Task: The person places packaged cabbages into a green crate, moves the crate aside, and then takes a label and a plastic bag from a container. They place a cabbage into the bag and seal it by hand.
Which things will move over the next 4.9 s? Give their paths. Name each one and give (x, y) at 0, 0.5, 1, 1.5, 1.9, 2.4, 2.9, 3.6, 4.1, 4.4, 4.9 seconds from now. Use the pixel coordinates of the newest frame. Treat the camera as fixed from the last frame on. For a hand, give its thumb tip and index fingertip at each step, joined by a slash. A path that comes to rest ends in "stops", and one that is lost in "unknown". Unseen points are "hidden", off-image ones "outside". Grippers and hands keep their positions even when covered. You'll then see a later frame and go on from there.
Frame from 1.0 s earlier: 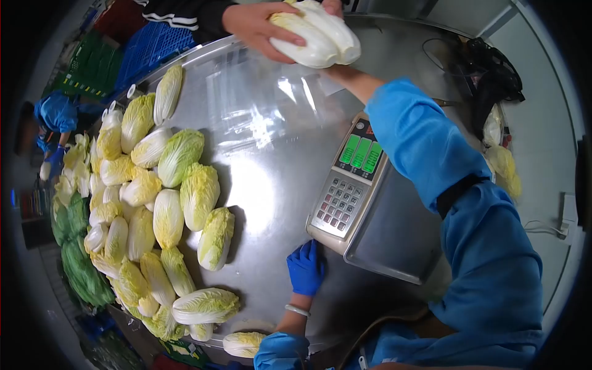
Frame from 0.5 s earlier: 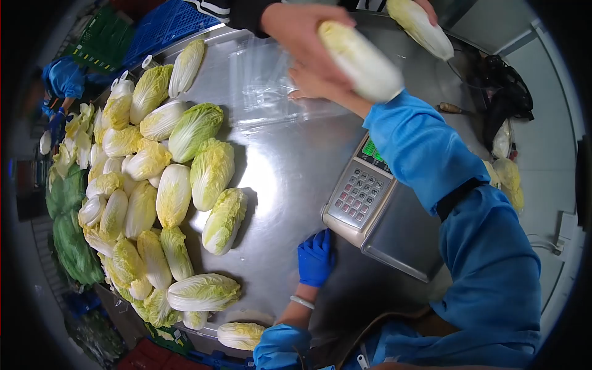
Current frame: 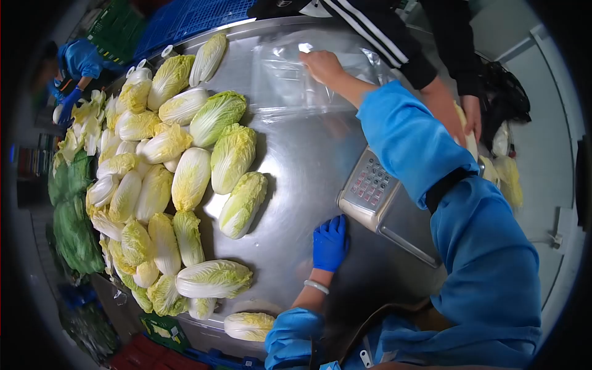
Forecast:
large pale green napa cabbage: (214, 279) (214, 279) (214, 279) (214, 279) (214, 279) (214, 279) (209, 279) (453, 198) (439, 201) (441, 230) (358, 340)
clear plastic bag with white label: (305, 79) (336, 289) (324, 298) (307, 263) (308, 274) (306, 299) (274, 272) (296, 302) (304, 293) (309, 292) (316, 330)
clear plastic bag with white label: hidden (337, 247) (340, 260) (331, 234) stops
left hand: (346, 236)/(342, 215) (300, 271)/(302, 254) (293, 306)/(280, 288) (281, 285)/(268, 272) (332, 292)/(330, 284) (284, 308)/(285, 303) (322, 327)/(323, 317) (314, 311)/(317, 303) (309, 313)/(320, 299) (326, 310)/(334, 298) (322, 350)/(350, 340)
right hand: (303, 65)/(303, 63) (362, 310)/(353, 309) (364, 311)/(352, 309) (419, 245)/(411, 241) (420, 251)/(416, 245) (346, 315)/(346, 309) (227, 302)/(206, 270) (449, 215)/(477, 187) (432, 241)/(469, 205) (458, 256)/(452, 232) (378, 355)/(376, 330)

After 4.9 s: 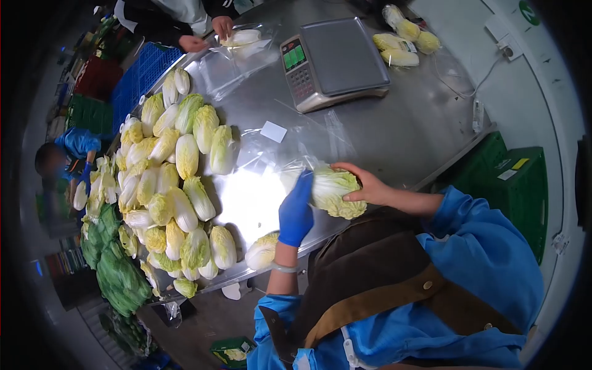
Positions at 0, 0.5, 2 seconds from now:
large pale green napa cabbage: (331, 191) (317, 195) (344, 205)
clear plastic bag with white label: (273, 176) (268, 180) (315, 203)
left hand: (297, 206)/(304, 175) (304, 219)/(320, 188) (340, 257)/(325, 246)
right hand: (346, 187)/(334, 169) (340, 202)/(329, 186) (368, 208)/(350, 204)

